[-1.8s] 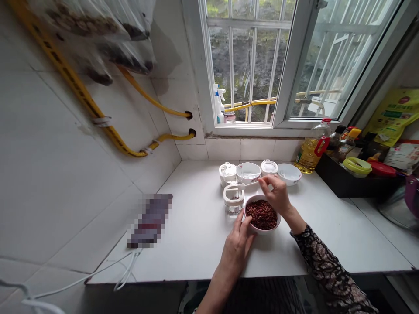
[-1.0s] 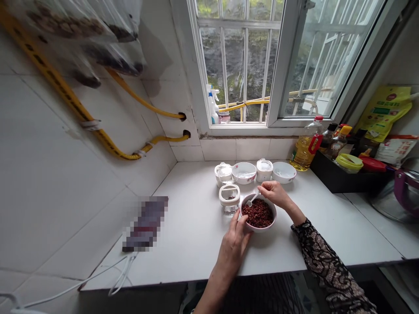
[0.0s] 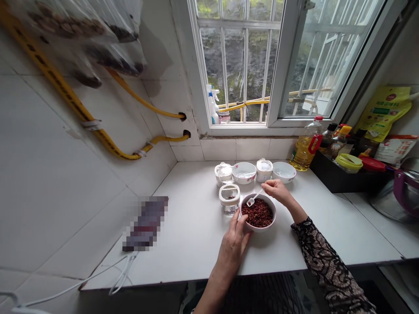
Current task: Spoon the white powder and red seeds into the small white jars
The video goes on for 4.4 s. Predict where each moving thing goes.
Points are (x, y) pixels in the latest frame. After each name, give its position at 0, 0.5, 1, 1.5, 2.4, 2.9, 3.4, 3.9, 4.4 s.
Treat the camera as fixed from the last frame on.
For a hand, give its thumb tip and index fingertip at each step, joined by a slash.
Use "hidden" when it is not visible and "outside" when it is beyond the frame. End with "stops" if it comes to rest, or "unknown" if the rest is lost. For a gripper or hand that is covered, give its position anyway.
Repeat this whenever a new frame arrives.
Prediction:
small white plastic spoon: (256, 196) (257, 194) (242, 184) (259, 192) (259, 193) (254, 198) (256, 195) (252, 185) (255, 187)
right hand: (259, 185)/(269, 192) (260, 183)/(269, 191) (249, 178)/(253, 189) (261, 185)/(270, 193) (261, 184)/(271, 192) (259, 186)/(267, 194) (260, 184)/(270, 192) (259, 176)/(264, 188) (261, 179)/(266, 189)

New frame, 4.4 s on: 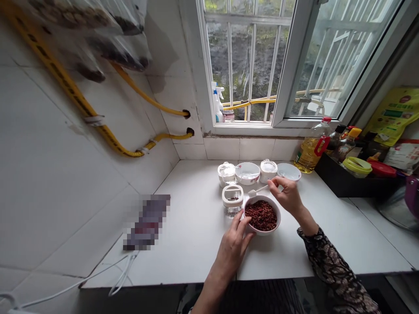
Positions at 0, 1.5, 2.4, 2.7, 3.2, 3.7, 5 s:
small white plastic spoon: (260, 189) (261, 197) (261, 198) (260, 189) (254, 188) (259, 197) (261, 192)

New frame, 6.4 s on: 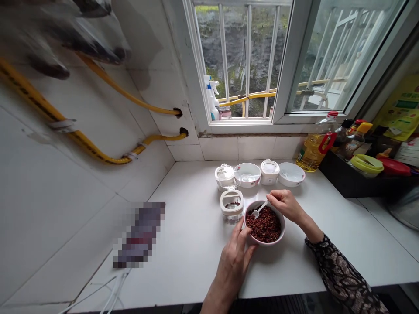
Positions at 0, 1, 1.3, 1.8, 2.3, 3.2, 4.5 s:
small white plastic spoon: (261, 208) (263, 205) (264, 202) (243, 201) (260, 208) stops
right hand: (266, 195)/(279, 204) (269, 191)/(279, 202) (269, 188)/(279, 200) (252, 196)/(255, 206) (265, 196)/(278, 206) (270, 190)/(279, 202) (267, 194)/(280, 204)

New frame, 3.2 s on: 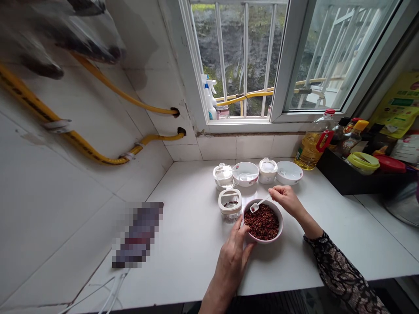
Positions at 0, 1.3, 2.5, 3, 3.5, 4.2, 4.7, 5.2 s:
small white plastic spoon: (261, 202) (261, 205) (259, 191) (256, 190) (259, 205) (261, 201) (244, 193) (264, 196)
right hand: (268, 188)/(276, 200) (264, 192)/(277, 202) (266, 181)/(273, 195) (267, 185)/(271, 197) (262, 192)/(276, 203) (266, 187)/(277, 199) (255, 189)/(257, 200) (272, 183)/(283, 196)

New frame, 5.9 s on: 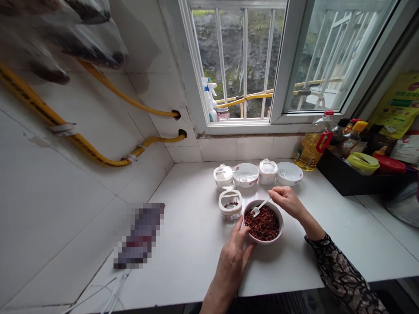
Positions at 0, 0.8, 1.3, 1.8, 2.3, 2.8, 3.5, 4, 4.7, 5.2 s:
small white plastic spoon: (261, 206) (258, 198) (242, 200) (259, 208) (262, 203) (261, 204) (262, 204) (263, 202) (245, 197) (258, 208)
right hand: (266, 191)/(280, 200) (264, 185)/(274, 199) (254, 197)/(256, 205) (263, 195)/(276, 205) (268, 189)/(278, 201) (268, 190)/(279, 201) (267, 191)/(279, 202) (269, 188)/(279, 200) (259, 193)/(261, 204) (262, 196)/(274, 206)

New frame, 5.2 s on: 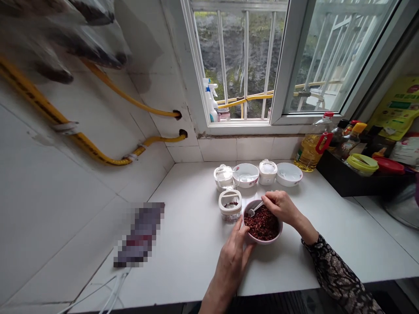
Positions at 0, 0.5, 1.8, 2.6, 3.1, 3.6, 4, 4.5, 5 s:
small white plastic spoon: (257, 208) (259, 205) (259, 206) (241, 200) (261, 207) (260, 206) (260, 204) (241, 200) (260, 206)
right hand: (261, 196)/(274, 206) (265, 193)/(276, 202) (265, 194)/(276, 205) (251, 194)/(255, 205) (266, 195)/(280, 203) (266, 194)/(279, 203) (266, 191)/(278, 201) (251, 195)/(255, 206) (266, 194)/(280, 203)

